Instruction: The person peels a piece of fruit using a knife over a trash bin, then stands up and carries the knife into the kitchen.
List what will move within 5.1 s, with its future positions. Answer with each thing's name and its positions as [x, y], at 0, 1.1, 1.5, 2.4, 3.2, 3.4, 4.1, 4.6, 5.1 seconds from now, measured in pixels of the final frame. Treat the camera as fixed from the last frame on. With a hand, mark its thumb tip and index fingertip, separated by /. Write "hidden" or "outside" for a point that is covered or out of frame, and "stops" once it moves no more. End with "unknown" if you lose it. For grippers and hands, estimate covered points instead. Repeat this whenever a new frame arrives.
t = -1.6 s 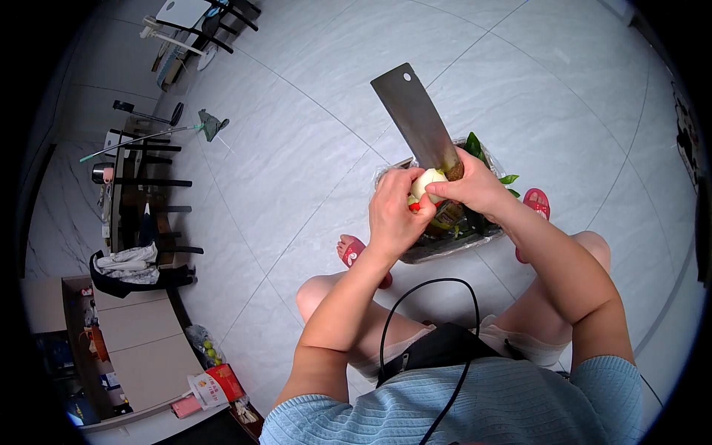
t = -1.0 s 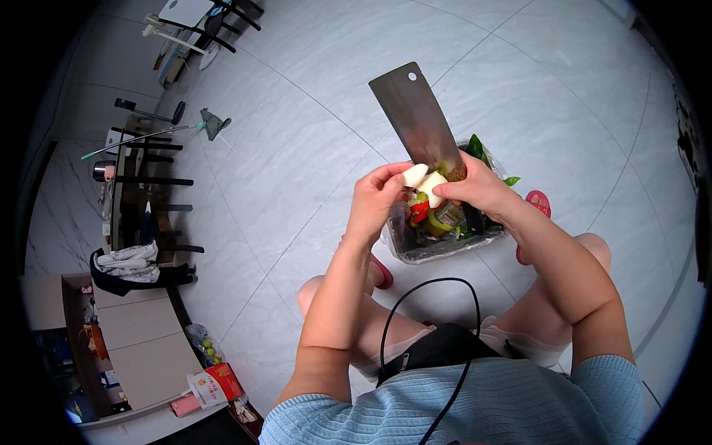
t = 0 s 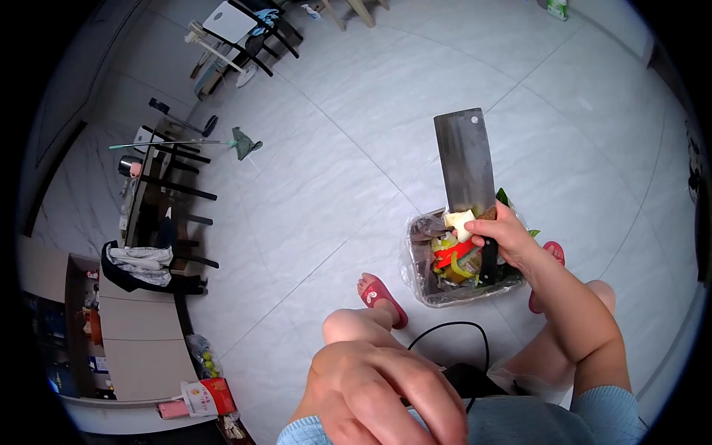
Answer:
peeled pear slice: hidden outside outside hidden [363, 401] [382, 412] [392, 439] outside outside
left hand: outside outside [348, 441]/[338, 435] outside [346, 413]/[322, 389] [367, 417]/[335, 395] [367, 435]/[348, 418] outside/[348, 430] outside/[353, 433]

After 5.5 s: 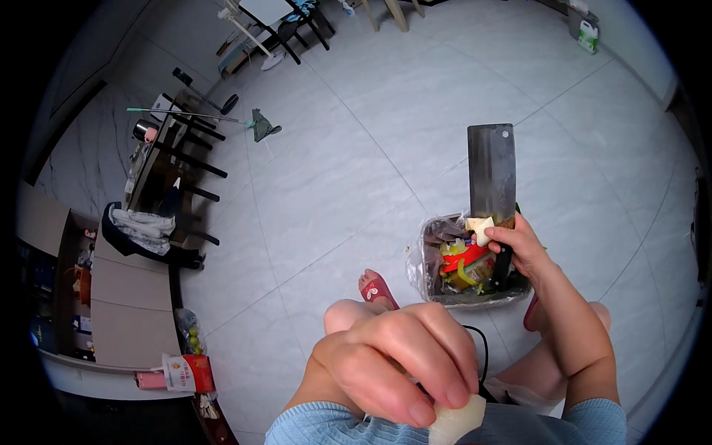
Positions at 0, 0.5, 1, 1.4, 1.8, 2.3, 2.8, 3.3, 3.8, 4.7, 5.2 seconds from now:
steel cleaver with black handle: [492, 181] [492, 181] [493, 181] [490, 180] [491, 174] [515, 167] [483, 219] [476, 279] [467, 279] [463, 263] [460, 262]
peeled pear chunk with core: [479, 229] [480, 229] [479, 229] [479, 233] [475, 227] [454, 204] [455, 222] [460, 219] [460, 220] [464, 216] [465, 216]
left hand: [423, 421]/[414, 409] [421, 437]/[425, 420] [415, 425]/[423, 413] [468, 233]/[471, 213] [465, 230]/[469, 220] [456, 216]/[463, 200] [453, 216]/[458, 200] [456, 218]/[458, 205] [458, 220]/[462, 207] [459, 220]/[467, 207] [460, 223]/[468, 207]
right hand: [488, 231]/[487, 218] [488, 230]/[487, 218] [489, 229]/[489, 218] [489, 235]/[486, 220] [495, 216]/[486, 217] [503, 213]/[500, 200] [496, 228]/[493, 205] [494, 250]/[494, 221] stops

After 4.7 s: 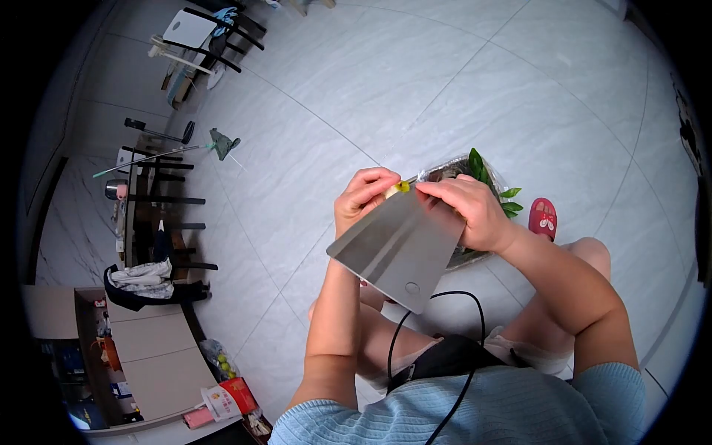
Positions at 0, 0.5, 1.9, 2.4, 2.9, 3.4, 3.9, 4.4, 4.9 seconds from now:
steel cleaver with black handle: [405, 243] [403, 241] [407, 166] [417, 144] [411, 152] [407, 153] [424, 138] [432, 135] [428, 146]
peeled pear chunk with core: [396, 189] [398, 189] [404, 211] [393, 204] [397, 215] [395, 210] [399, 191] [384, 172] [392, 168]
left hand: [392, 195]/[396, 179] [396, 197]/[397, 179] [391, 209]/[400, 197] [396, 201]/[404, 189] [392, 206]/[403, 198] [390, 203]/[400, 195] [390, 189]/[399, 174] [377, 177]/[378, 158] [385, 175]/[383, 156]
right hand: [436, 216]/[424, 186] [438, 218]/[424, 186] [450, 208]/[443, 215] [447, 202]/[441, 213] [439, 202]/[441, 212] [433, 199]/[434, 207] [433, 189]/[433, 195] [433, 185]/[427, 191] [429, 194]/[422, 199]

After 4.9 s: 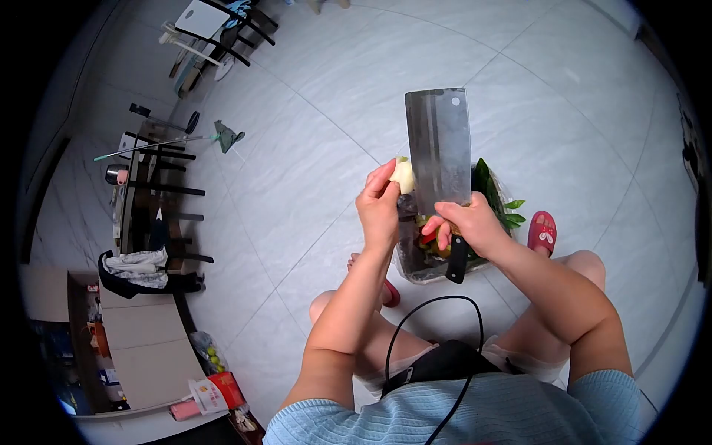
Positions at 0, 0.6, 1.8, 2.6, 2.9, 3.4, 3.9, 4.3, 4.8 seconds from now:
steel cleaver with black handle: [441, 156] [453, 152] [456, 147] [473, 124] [462, 127] [456, 130] [451, 135] [450, 134] [459, 132]
peeled pear chunk with core: [403, 175] [413, 173] [423, 179] [389, 154] [436, 261] [402, 397] [365, 412] [364, 400] [379, 265]
left hand: [395, 182]/[395, 162] [402, 181]/[405, 164] [414, 187]/[416, 169] [385, 173]/[400, 154] [411, 259]/[431, 223] [387, 394]/[405, 377] [331, 433]/[348, 414] [331, 412]/[338, 396] [366, 290]/[362, 239]
right hand: [439, 204]/[431, 208] [445, 196]/[436, 207] [447, 188]/[437, 190] [462, 164]/[455, 168] [455, 172]/[449, 174] [448, 174]/[443, 179] [444, 178]/[440, 182] [444, 179]/[440, 184] [451, 175]/[446, 178]

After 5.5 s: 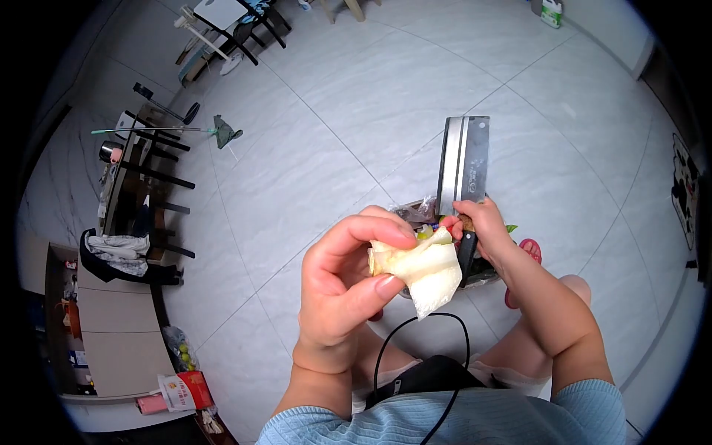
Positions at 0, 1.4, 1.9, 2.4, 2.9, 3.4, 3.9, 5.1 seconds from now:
steel cleaver with black handle: [464, 172] [466, 185] [470, 183] [482, 173] [524, 134] [546, 133] [547, 127] [524, 126]
peeled pear chunk with core: [421, 268] [419, 283] [419, 283] [412, 267] [422, 268] [424, 272] [459, 239] [441, 191]
left hand: [398, 290]/[402, 242] [392, 306]/[401, 253] [394, 309]/[399, 256] [388, 291]/[389, 237] [398, 285]/[382, 220] [401, 288]/[385, 227] [440, 259]/[442, 214] [414, 196]/[444, 193]
right hand: [456, 203]/[453, 205] [460, 206]/[456, 210] [464, 205]/[458, 209] [474, 193]/[470, 200] [501, 164]/[500, 164] [516, 155]/[519, 149] [514, 156]/[513, 151] [499, 165]/[498, 161]

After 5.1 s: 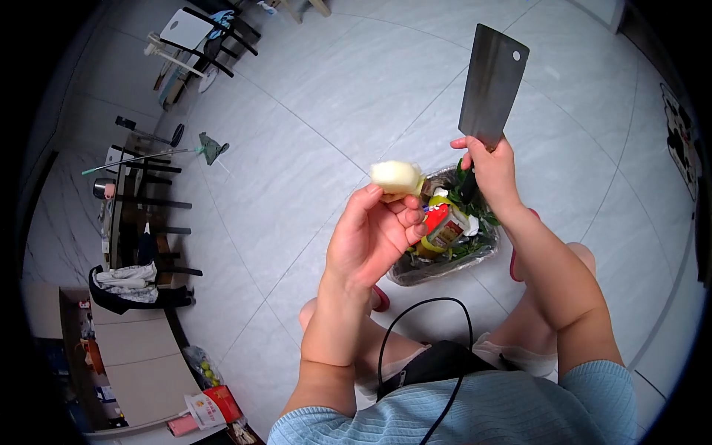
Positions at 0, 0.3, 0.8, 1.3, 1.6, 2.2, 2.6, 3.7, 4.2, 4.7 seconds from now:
steel cleaver with black handle: [491, 92] [490, 93] [490, 94] [486, 95] [487, 95] [486, 97] [484, 98] [452, 109] [446, 119] [447, 121]
peeled pear chunk with core: [397, 178] [405, 182] [457, 317] [436, 391] [430, 397] [419, 405] [423, 422] [394, 175] [404, 175] [410, 178]
left hand: [370, 188]/[401, 179] [375, 191]/[409, 179] [422, 311]/[445, 283] [389, 404]/[429, 358] [387, 414]/[417, 371] [379, 420]/[403, 380] outside/[375, 430] [376, 181]/[391, 177] [388, 184]/[403, 178] [397, 188]/[408, 180]
right hand: [471, 138]/[469, 134] [469, 138]/[468, 134] [469, 138]/[468, 134] [466, 141]/[465, 136] [465, 142]/[464, 138] [464, 142]/[465, 138] [464, 144]/[463, 140] [433, 163]/[430, 162] [426, 176]/[428, 172] [426, 180]/[431, 173]

